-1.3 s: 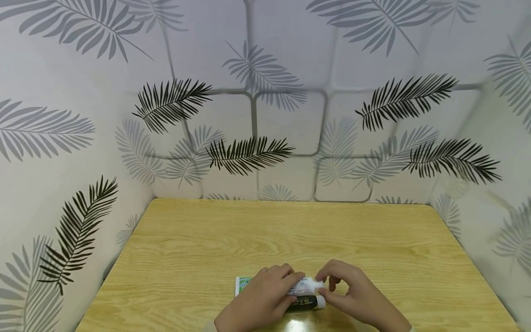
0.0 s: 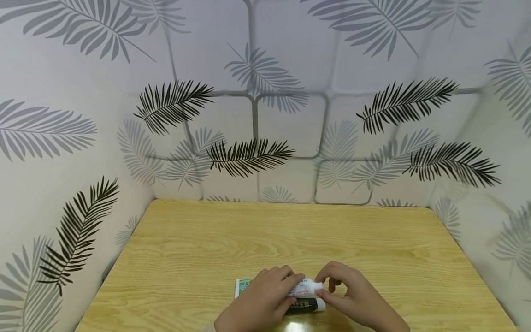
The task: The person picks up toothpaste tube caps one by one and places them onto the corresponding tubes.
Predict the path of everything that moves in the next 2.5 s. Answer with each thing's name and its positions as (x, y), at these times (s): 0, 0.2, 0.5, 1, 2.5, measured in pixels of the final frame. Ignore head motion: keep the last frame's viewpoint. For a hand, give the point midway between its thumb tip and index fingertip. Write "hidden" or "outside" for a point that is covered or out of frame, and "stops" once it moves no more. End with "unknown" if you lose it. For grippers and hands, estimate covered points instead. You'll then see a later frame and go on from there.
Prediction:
white and green toothpaste tube: (278, 288) (278, 288) (278, 287) (278, 288) (268, 269)
small white toothpaste cap: (319, 288) (319, 288) (318, 287) (319, 287) (299, 263)
left hand: (300, 279) (299, 278) (299, 278) (300, 277) (284, 258)

